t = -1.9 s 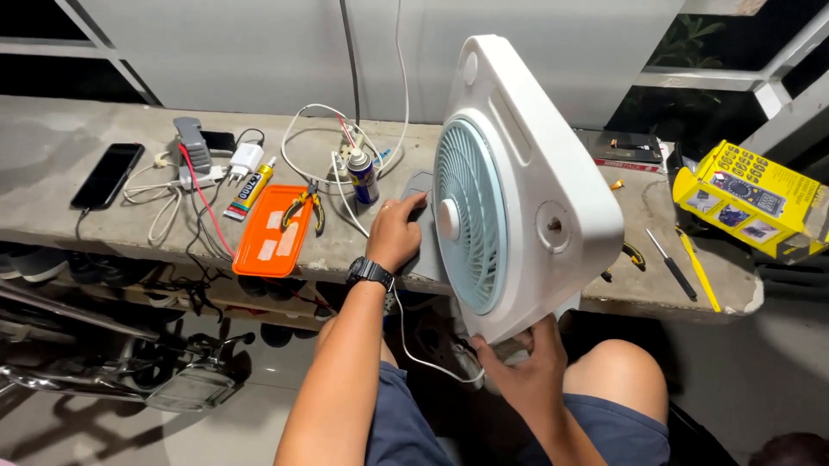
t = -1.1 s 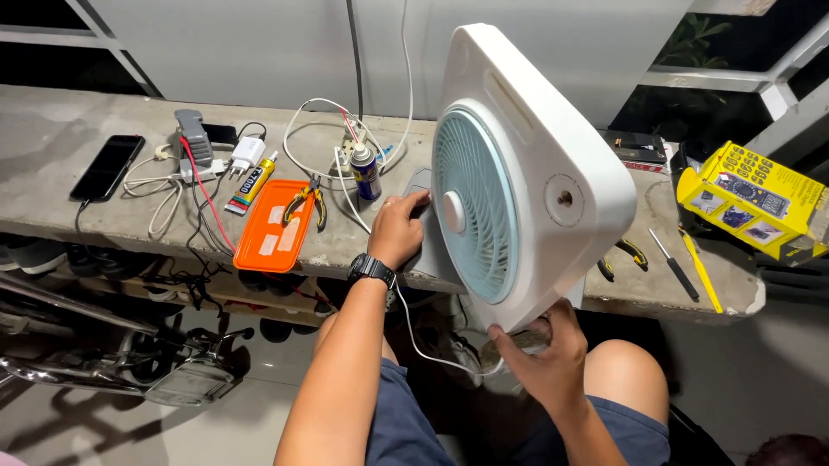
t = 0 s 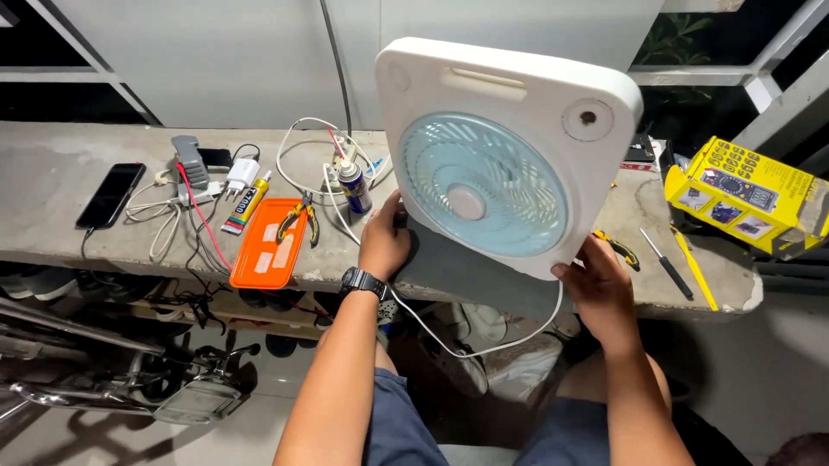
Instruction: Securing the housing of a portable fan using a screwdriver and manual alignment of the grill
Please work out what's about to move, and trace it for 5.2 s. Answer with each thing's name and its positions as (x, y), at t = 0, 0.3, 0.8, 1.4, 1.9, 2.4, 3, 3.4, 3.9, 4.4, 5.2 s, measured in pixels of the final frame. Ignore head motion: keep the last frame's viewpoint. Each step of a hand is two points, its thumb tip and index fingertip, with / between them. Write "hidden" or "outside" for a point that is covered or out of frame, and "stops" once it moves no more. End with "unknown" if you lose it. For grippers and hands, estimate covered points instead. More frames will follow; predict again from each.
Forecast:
white box fan with light blue grill: (495, 166) (504, 161) (502, 154) (491, 137) stops
left hand: (397, 234)/(401, 192) (397, 230)/(404, 190) (399, 232)/(407, 194) (397, 229)/(396, 197) (402, 231)/(394, 195) (417, 249)/(392, 204) (425, 253)/(398, 207) stops
right hand: (560, 268)/(576, 227) (563, 259)/(584, 230) (568, 252)/(588, 219) (564, 222)/(573, 193) (560, 229)/(568, 204) (564, 241)/(568, 207) (567, 246)/(569, 216) (560, 247)/(569, 216) (553, 247)/(565, 221) (553, 246)/(568, 223) (547, 243)/(544, 242)

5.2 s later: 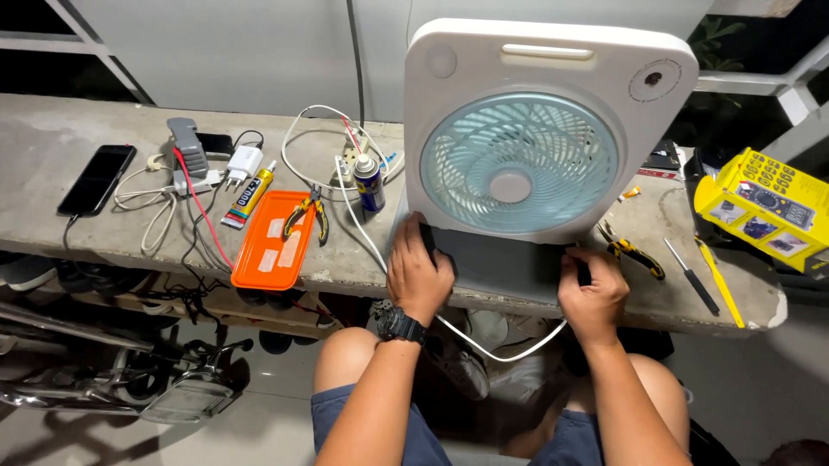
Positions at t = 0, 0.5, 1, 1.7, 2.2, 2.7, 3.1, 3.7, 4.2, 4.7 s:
left hand: (436, 256)/(414, 211) (437, 254)/(418, 213) (443, 254)/(426, 216) (464, 298)/(450, 264) (459, 299)/(447, 263) (456, 293)/(443, 260) (456, 293)/(446, 263) (457, 294)/(448, 266) (456, 298)/(450, 268) (456, 295)/(453, 271)
right hand: (572, 254)/(569, 253) (572, 252)/(569, 251) (577, 255)/(575, 250) (574, 262)/(569, 259) (557, 267)/(556, 259) (466, 282)/(467, 256) (492, 261)/(496, 235) (510, 256)/(507, 240) (589, 246)/(589, 242) (530, 279)/(526, 277)

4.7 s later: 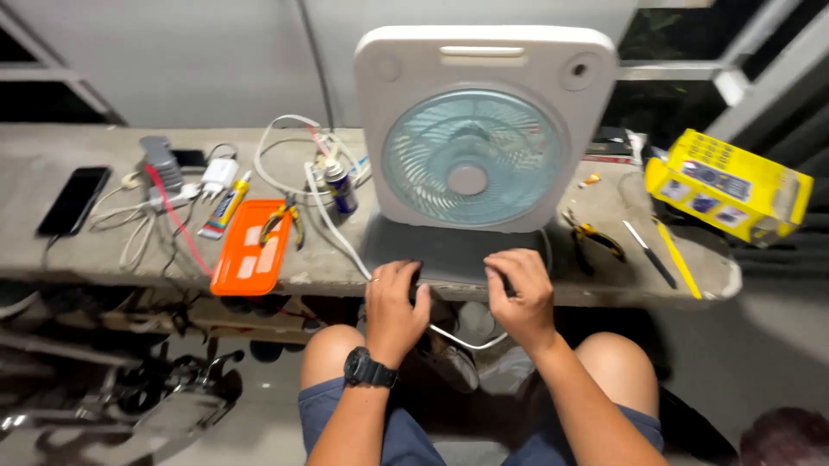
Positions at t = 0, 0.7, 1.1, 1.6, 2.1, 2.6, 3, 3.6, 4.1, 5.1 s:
white power plug with cord: (312, 171) (312, 171) (312, 169) (318, 169) (320, 167) (314, 167) (314, 162) (299, 220) (438, 313) (473, 249)
left hand: (424, 288)/(419, 265) (303, 187)/(302, 168) (316, 173)/(328, 163) (321, 175)/(330, 166) (321, 175)/(330, 156) (314, 176)/(327, 155) (315, 170)/(326, 153) (315, 220)/(317, 210) (449, 320)/(440, 312) (445, 305)/(442, 279)
right hand: (489, 266)/(483, 264) (407, 260)/(401, 252) (404, 261)/(399, 256) (405, 261)/(400, 257) (404, 262)/(400, 258) (405, 263)/(400, 259) (405, 262)/(401, 259) (405, 261)/(398, 254) (450, 298)/(436, 295) (464, 284)/(457, 265)

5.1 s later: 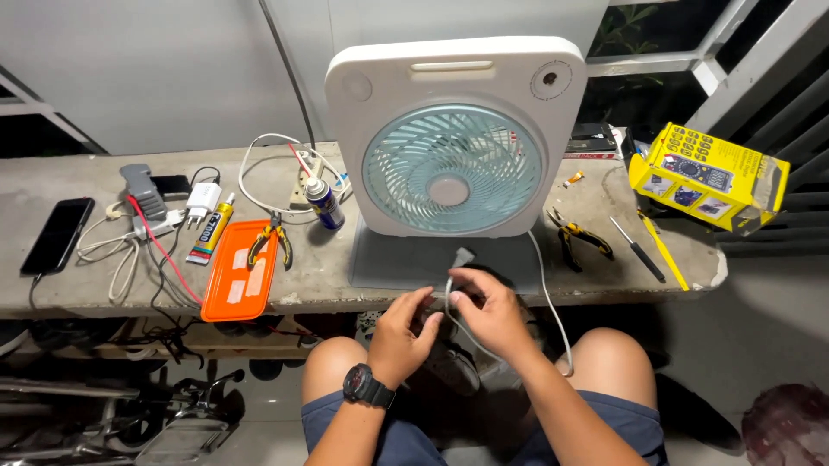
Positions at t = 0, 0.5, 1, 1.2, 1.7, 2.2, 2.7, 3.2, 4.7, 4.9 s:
white box fan with light blue grill: (453, 145) (453, 145) (453, 145) (453, 145) (453, 145) (453, 145) (453, 145) (453, 145) (449, 190) (429, 195)
white power plug with cord: (461, 259) (428, 270) (430, 280) (431, 279) (444, 301) (452, 349) (445, 357) hidden hidden hidden
left hand: (438, 315)/(433, 289) (426, 307)/(421, 292) (424, 309)/(421, 301) (424, 306)/(423, 298) (443, 344)/(448, 335) (441, 377)/(447, 365) (436, 330)/(438, 328) (410, 296)/(407, 292) (412, 307)/(413, 303) (410, 298)/(413, 296)
right hand: (455, 293)/(448, 274) (459, 230)/(462, 203) (433, 313)/(423, 293) (441, 310)/(430, 293) (451, 321)/(442, 294) (456, 363)/(438, 347) (446, 382)/(442, 368) (520, 214)/(566, 157) (458, 303)/(495, 284) (446, 306)/(485, 275)

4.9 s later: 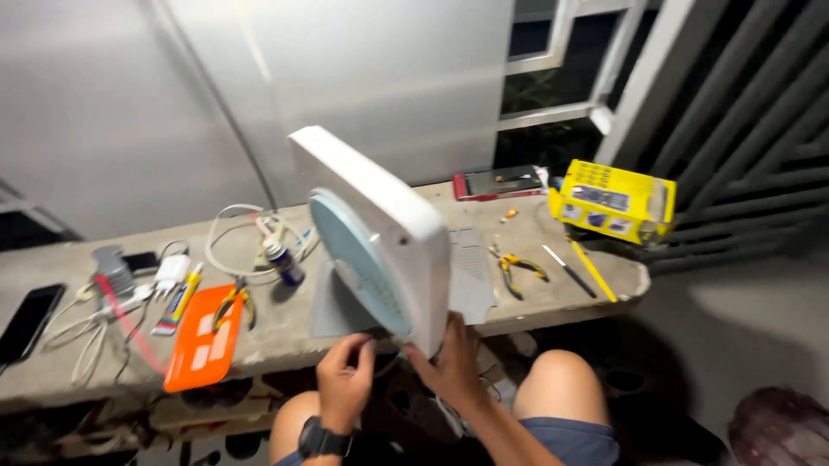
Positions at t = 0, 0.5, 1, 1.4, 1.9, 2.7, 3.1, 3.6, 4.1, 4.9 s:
white box fan with light blue grill: (376, 246) (380, 250) (390, 247) (393, 237) (391, 239) (387, 239) (383, 245) (385, 244) (371, 255) (376, 255)
left hand: (369, 343)/(371, 341) (390, 277)/(390, 269) (409, 253)/(409, 246) (410, 249)/(407, 254) (408, 247)/(403, 254) (404, 237)/(402, 287) (372, 262)/(381, 289) (384, 270)/(392, 283) (302, 359)/(309, 360) (345, 306)/(346, 298)
right hand: (406, 349)/(441, 314) (409, 352)/(442, 316) (417, 353)/(442, 315) (421, 352)/(442, 309) (422, 352)/(439, 311) (420, 355)/(436, 325) (410, 365)/(435, 346) (404, 370)/(439, 342) (401, 366)/(437, 331) (399, 370)/(434, 329)

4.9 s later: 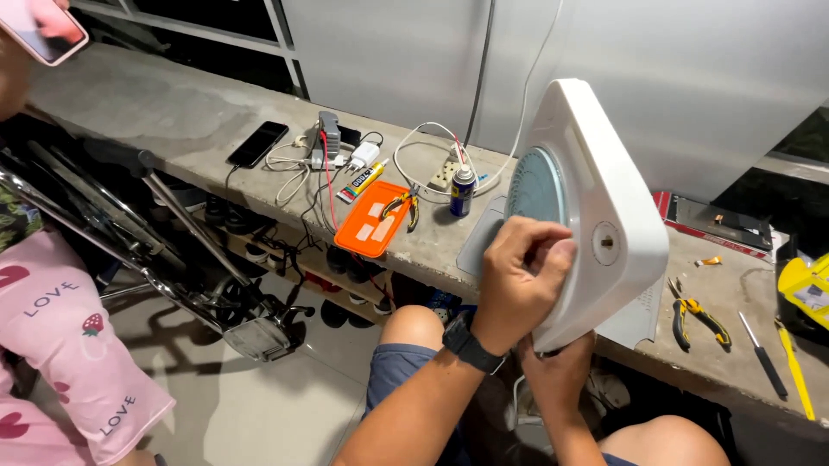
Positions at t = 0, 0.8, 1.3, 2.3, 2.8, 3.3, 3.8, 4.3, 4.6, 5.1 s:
white box fan with light blue grill: (578, 217) (583, 212) (583, 209) (588, 211) (570, 207) (590, 196) (605, 200) (595, 203) (598, 202) (581, 207)
left hand: (566, 244)/(568, 238) (609, 238)/(611, 229) (605, 240)/(606, 227) (496, 274)/(499, 258) (507, 291)/(514, 260) (512, 291)/(509, 256) (507, 283)/(502, 253) (501, 272)/(500, 254) (506, 275)/(510, 263) (456, 286)/(461, 291)
right hand: (523, 330)/(575, 314) (525, 334)/(570, 314) (523, 333)/(570, 315) (574, 306)/(656, 283) (582, 269)/(636, 256) (653, 231)/(672, 210) (677, 231)/(699, 206) (643, 282)/(659, 273) (644, 284)/(659, 269) (629, 304)/(651, 293)

